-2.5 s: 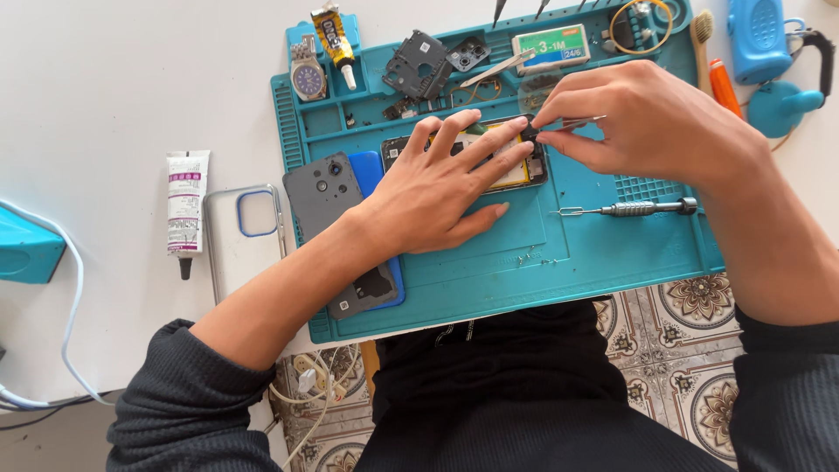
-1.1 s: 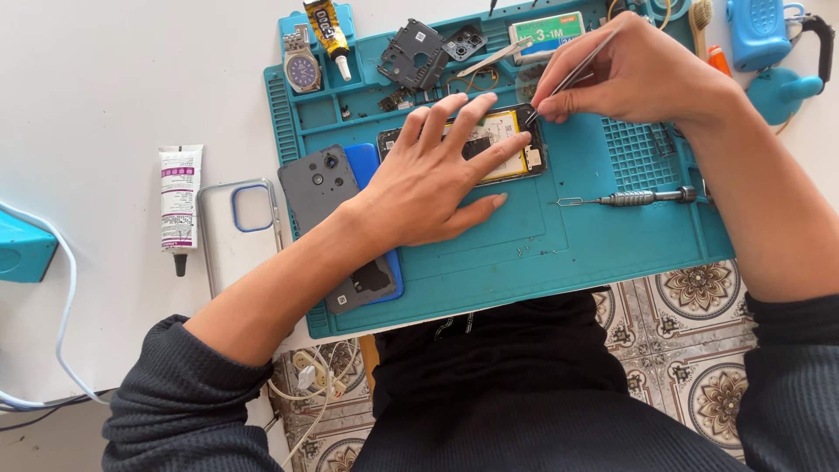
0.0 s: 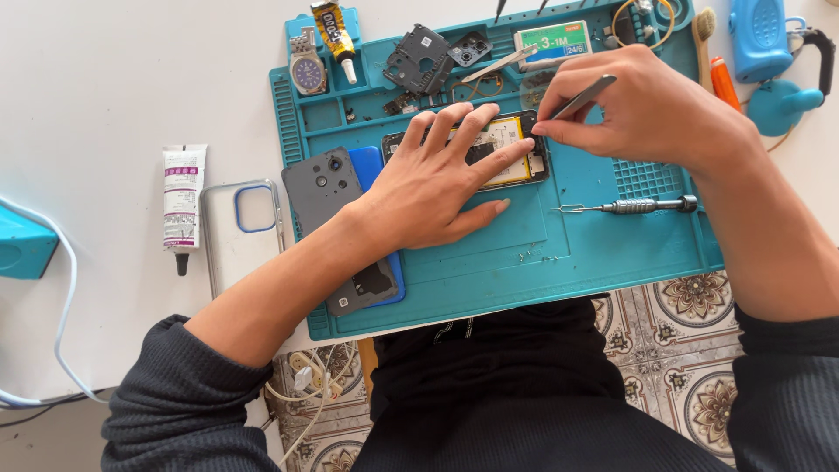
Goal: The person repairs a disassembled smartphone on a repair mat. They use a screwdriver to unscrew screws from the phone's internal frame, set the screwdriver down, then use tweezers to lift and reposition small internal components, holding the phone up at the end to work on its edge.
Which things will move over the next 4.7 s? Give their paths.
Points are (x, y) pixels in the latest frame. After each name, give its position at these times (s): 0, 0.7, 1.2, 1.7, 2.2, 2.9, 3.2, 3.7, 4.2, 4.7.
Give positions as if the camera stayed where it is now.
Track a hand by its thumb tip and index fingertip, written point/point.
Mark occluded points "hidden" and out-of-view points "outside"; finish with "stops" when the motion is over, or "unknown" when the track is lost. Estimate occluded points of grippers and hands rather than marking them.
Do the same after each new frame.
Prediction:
curved metal tweezers: (577, 102) (587, 87) (582, 79) (574, 71) (582, 77) (584, 81) (581, 75) (579, 72) (539, 205) (574, 101)
right hand: (544, 132)/(548, 120) (554, 125)/(543, 112) (548, 122)/(538, 101) (537, 115)/(536, 104) (543, 120)/(541, 104) (539, 122)/(535, 108) (531, 117)/(531, 108) (526, 115)/(526, 105) (526, 245)/(525, 242) (541, 132)/(535, 131)

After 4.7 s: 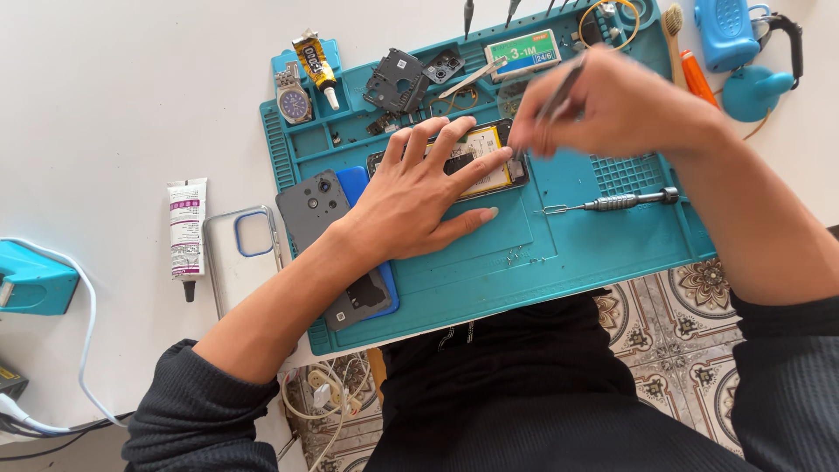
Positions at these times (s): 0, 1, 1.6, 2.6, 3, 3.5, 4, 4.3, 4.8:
curved metal tweezers: (553, 105) (545, 69) (565, 81) (576, 82) (571, 87) (573, 87) (568, 84) (568, 84) (575, 78)
right hand: (525, 138)/(519, 137) (500, 98)/(510, 92) (519, 122)/(499, 107) (535, 113)/(523, 100) (535, 116)/(525, 101) (532, 117)/(526, 105) (531, 118)/(519, 104) (530, 115)/(519, 103) (532, 111)/(523, 101)

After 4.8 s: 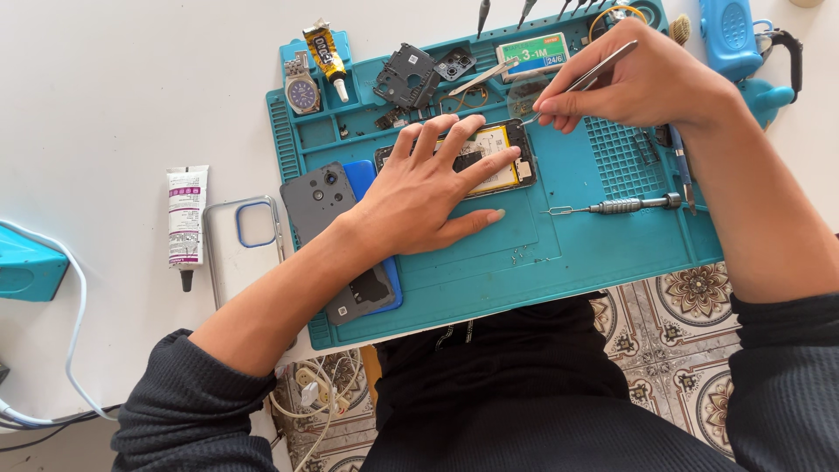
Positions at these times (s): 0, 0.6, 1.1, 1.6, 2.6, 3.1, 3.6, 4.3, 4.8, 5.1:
opened smartphone with exposed battery: (456, 164) (456, 164) (456, 164) (456, 164) (454, 167) (466, 182) (465, 180) (406, 121) (395, 132) (399, 134)
curved metal tweezers: (581, 83) (575, 90) (576, 88) (577, 86) (603, 61) (600, 53) (603, 51) (544, 127) (518, 161) (508, 165)
left hand: (498, 216)/(516, 154) (497, 215)/(515, 152) (498, 214)/(515, 152) (496, 215)/(514, 153) (482, 198)/(457, 112) (489, 221)/(434, 156) (485, 214)/(452, 142) (423, 99)/(434, 90) (383, 85)/(427, 83) (391, 91)/(429, 85)
right hand: (537, 113)/(528, 103) (538, 117)/(527, 105) (538, 119)/(527, 104) (536, 114)/(524, 104) (551, 81)/(554, 74) (547, 70)/(550, 63) (551, 65)/(554, 61) (516, 160)/(504, 143) (504, 178)/(478, 168) (501, 183)/(478, 169)

